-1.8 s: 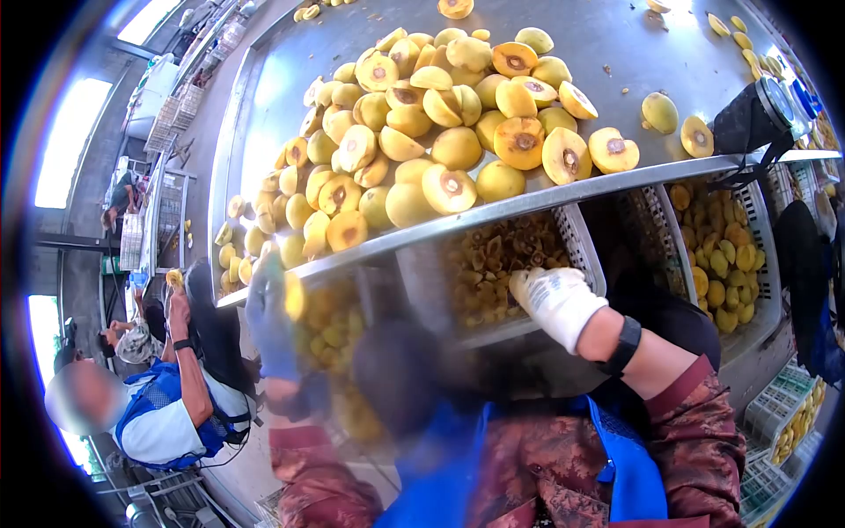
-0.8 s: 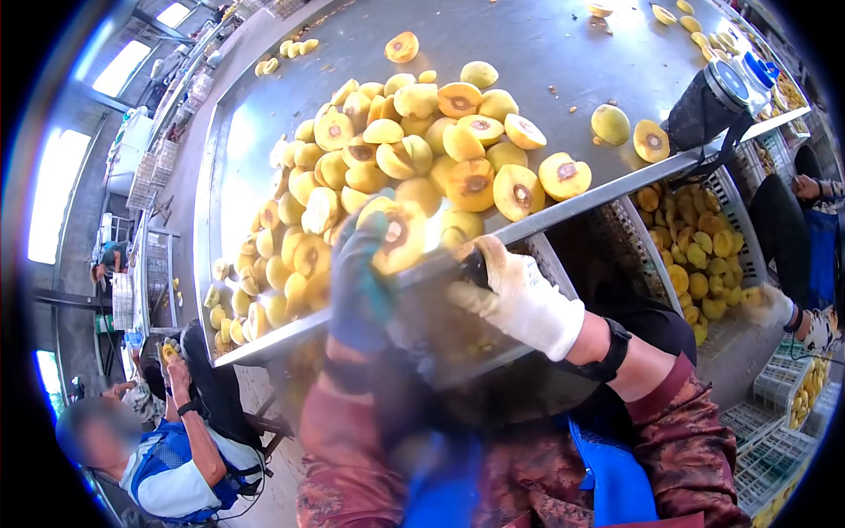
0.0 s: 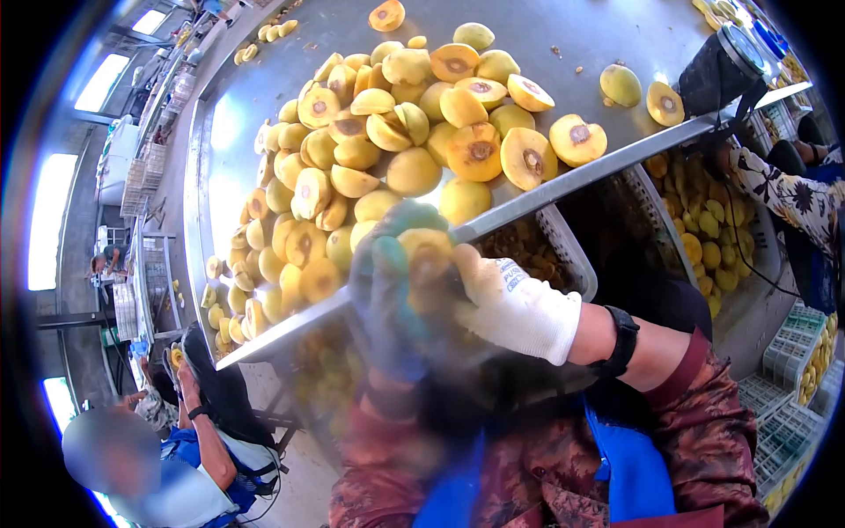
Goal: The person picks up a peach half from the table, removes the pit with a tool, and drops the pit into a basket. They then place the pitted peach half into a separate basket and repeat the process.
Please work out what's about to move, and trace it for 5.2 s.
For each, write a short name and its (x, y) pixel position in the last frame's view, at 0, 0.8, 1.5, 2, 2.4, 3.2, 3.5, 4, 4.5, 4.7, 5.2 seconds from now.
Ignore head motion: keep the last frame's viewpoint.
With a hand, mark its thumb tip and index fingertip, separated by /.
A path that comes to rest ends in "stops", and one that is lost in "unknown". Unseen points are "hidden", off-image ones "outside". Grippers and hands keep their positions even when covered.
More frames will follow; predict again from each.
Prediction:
black-handled pitting tool: (452, 282) (453, 328) (489, 262) (613, 222) (582, 218) (533, 215) (482, 234) (458, 264) (453, 289) (457, 296) (471, 314)
yellow peach half: (425, 261) (432, 303) (427, 279) (556, 75) (582, 95) stops
yellow peach half: (529, 92) (529, 92) (529, 92) (535, 91) (541, 89) (478, 207) (427, 238) (422, 248) (431, 258) (441, 261) (483, 277)
left hand: (383, 245)/(410, 214) (412, 309)/(427, 244) (408, 248)/(417, 219) (588, 83)/(567, 43) (564, 92)/(541, 54) (467, 211)/(472, 173) (357, 215)/(419, 180) (347, 234)/(403, 192) (378, 245)/(413, 211) (378, 242)/(425, 214) (473, 250)/(488, 242)
right hand: (448, 304)/(459, 271) (456, 348)/(452, 323) (484, 308)/(477, 265) (584, 243)/(587, 191) (623, 218)/(628, 181) (497, 239)/(504, 198) (456, 258)/(457, 224) (452, 286)/(467, 259) (448, 316)/(450, 272) (459, 329)/(455, 287) (471, 347)/(475, 327)

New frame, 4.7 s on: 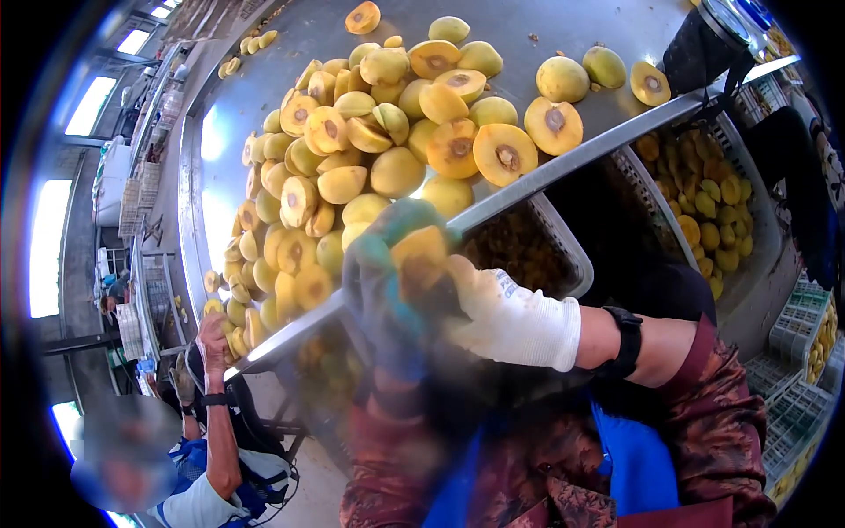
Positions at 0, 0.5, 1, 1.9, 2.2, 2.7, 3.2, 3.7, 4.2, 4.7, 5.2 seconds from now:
black-handled pitting tool: (444, 294) (459, 312) hidden hidden hidden (461, 258) (460, 235) (454, 263) (448, 287) (452, 300) (440, 297)
yellow peach half: (421, 260) (464, 273) (419, 259) hidden hidden hidden hidden hidden hidden hidden hidden
yellow peach half: (397, 172) (397, 172) (397, 172) (402, 165) (396, 175) (374, 229) (420, 253) (396, 259) (416, 271) stops
left hand: (353, 246)/(402, 214) (449, 246)/(469, 238) (355, 233)/(414, 197) (405, 197)/(407, 154) (407, 201)/(412, 155) (317, 215)/(369, 177) (369, 245)/(415, 205) (339, 238)/(384, 196) (375, 258)/(401, 216) (362, 271)/(400, 219) (387, 256)/(404, 217)
right hand: (448, 328)/(442, 286) (459, 345)/(464, 325) (458, 354)/(461, 330) (505, 322)/(502, 310) (480, 333)/(478, 303) (451, 296)/(459, 243) (453, 248)/(442, 195) (445, 284)/(457, 252) (452, 301)/(453, 277) (451, 322)/(448, 291) (446, 320)/(449, 295)

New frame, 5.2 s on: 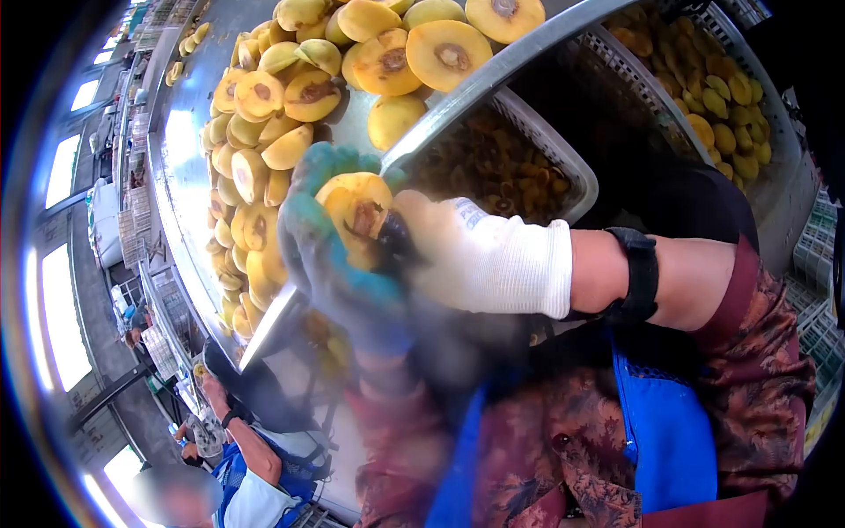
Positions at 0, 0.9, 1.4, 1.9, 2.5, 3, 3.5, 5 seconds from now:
black-handled pitting tool: (397, 242) (429, 264) (430, 262) (428, 266) (423, 348) (406, 366) (400, 302) (420, 196)
yellow peach half: (357, 215) (404, 207) (408, 208) (378, 219) (378, 271) (331, 295) (309, 251) hidden
yellow peach half: (397, 121) (397, 121) (397, 121) (397, 121) (397, 121) (397, 121) (397, 121) (279, 167)
left hand: (295, 213)/(319, 158) (361, 190)/(389, 154) (364, 180)/(398, 155) (377, 208)/(401, 157) (392, 289)/(414, 197) (346, 297)/(382, 225) (222, 256)/(290, 166) (227, 167)/(272, 127)
right hand: (409, 270)/(408, 237) (429, 295)/(427, 253) (423, 306)/(428, 281) (430, 317)/(433, 294) (403, 399)/(471, 396) (403, 432)/(428, 415) (405, 344)/(378, 284) (412, 249)/(415, 185)

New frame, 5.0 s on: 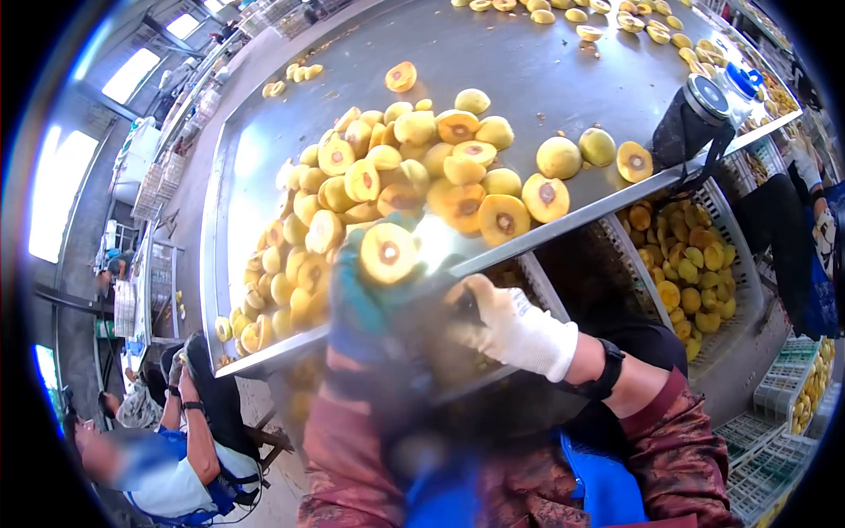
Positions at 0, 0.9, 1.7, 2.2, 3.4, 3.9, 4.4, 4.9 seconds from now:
black-handled pitting tool: (465, 305) (449, 332) (451, 358) (456, 364) (454, 360) (456, 350) (472, 323) (492, 286)
yellow peach half: (388, 252) (434, 308) (447, 319) (443, 331) (275, 387) (337, 357) hidden hidden
orange-yellow peach half: (465, 207) (465, 207) (465, 207) (465, 207) (465, 207) (465, 207) (465, 207) (453, 234)
left hand: (357, 233)/(390, 224) (408, 293)/(423, 263) (453, 308)/(466, 297) (402, 299)/(451, 293) (257, 368)/(269, 347) (312, 345)/(324, 325) (458, 213)/(441, 178) (448, 226)/(451, 203)
right hand: (453, 331)/(462, 298) (448, 348)/(447, 314) (449, 388)/(445, 367) (448, 404)/(468, 398) (468, 358)/(462, 352) (472, 348)/(468, 342) (496, 348)/(489, 339) (477, 307)/(486, 282)

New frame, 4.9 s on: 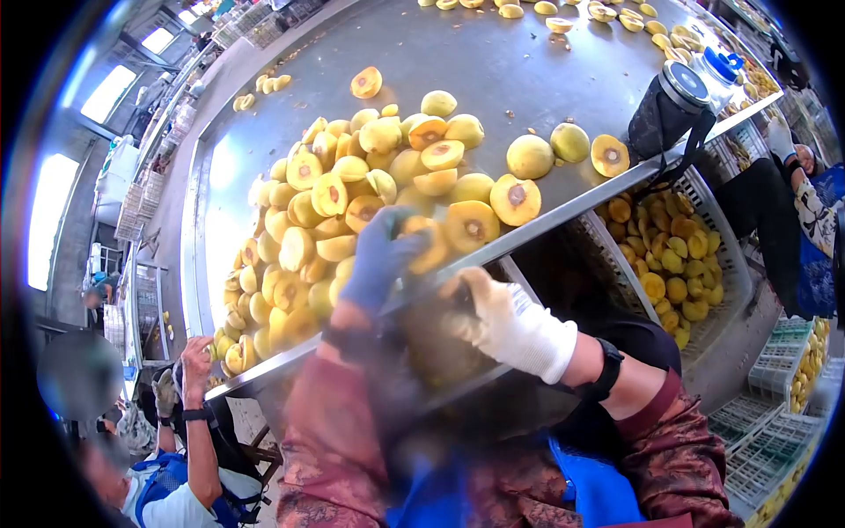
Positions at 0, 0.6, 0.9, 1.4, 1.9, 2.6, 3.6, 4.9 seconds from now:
black-handled pitting tool: (462, 298) (431, 317) (426, 326) (425, 339) (427, 370) (429, 374) hidden (417, 348)
orange-yellow peach half: (422, 244) (392, 309) (396, 316) (403, 328) (426, 338) (338, 352) hidden hidden
large yellow peach half: (471, 227) (471, 227) (471, 227) (471, 227) (471, 227) (471, 227) (441, 239) (392, 324)
left hand: (416, 237)/(418, 212) (344, 282)/(383, 260) (392, 299)/(395, 273) (391, 315)/(401, 280) (408, 320)/(430, 307) (315, 335)/(332, 315) (444, 238)/(439, 209) (359, 323)/(369, 281)
right hand: (447, 322)/(457, 295) (425, 340)/(439, 313) (425, 343)/(433, 320) (422, 358)/(427, 332) (428, 395)/(432, 361) (451, 380)/(442, 369) (475, 356)/(479, 351) (420, 368)/(417, 337)

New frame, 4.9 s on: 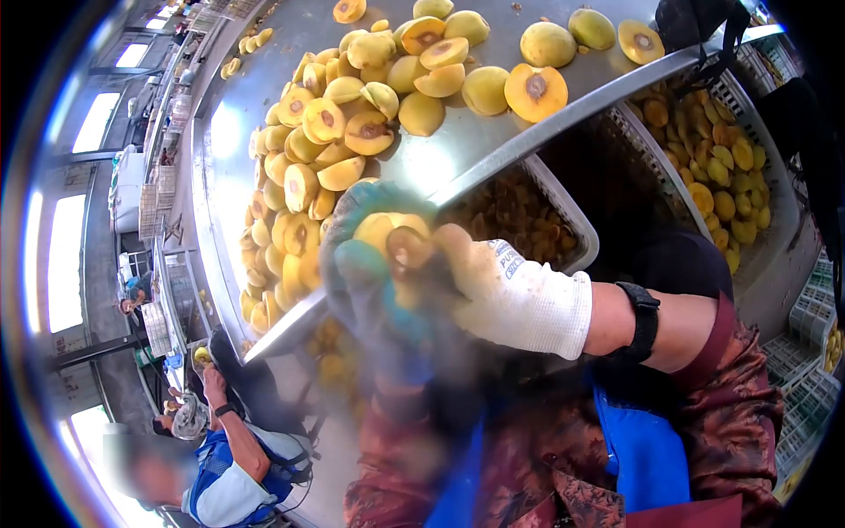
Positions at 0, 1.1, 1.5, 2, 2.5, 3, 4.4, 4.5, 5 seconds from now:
black-handled pitting tool: (436, 275) (443, 311) (444, 315) (441, 316) (459, 344) (432, 324) (481, 218) (468, 161) (437, 198)
large yellow peach half: (393, 247) (422, 267) (416, 270) (411, 274) (417, 296) (396, 285) hidden hidden hidden
yellow peach half: (440, 81) (440, 81) (440, 81) (440, 81) (440, 81) (440, 81) (377, 139) (387, 170) (401, 236)
left hand: (347, 252)/(361, 198) (424, 261)/(443, 228) (425, 273)/(436, 228) (413, 265)/(420, 224) (403, 294)/(435, 241) (359, 273)/(390, 234) (384, 171)/(369, 114) (392, 212)/(375, 149) (339, 228)/(385, 183)
right hand: (442, 299)/(433, 261) (442, 350)/(451, 330) (443, 351)/(451, 326) (439, 355)/(448, 328) (442, 386)/(486, 384) (446, 342)/(441, 315) (464, 247)/(463, 219) (440, 204)/(443, 180) (417, 230)/(431, 184)

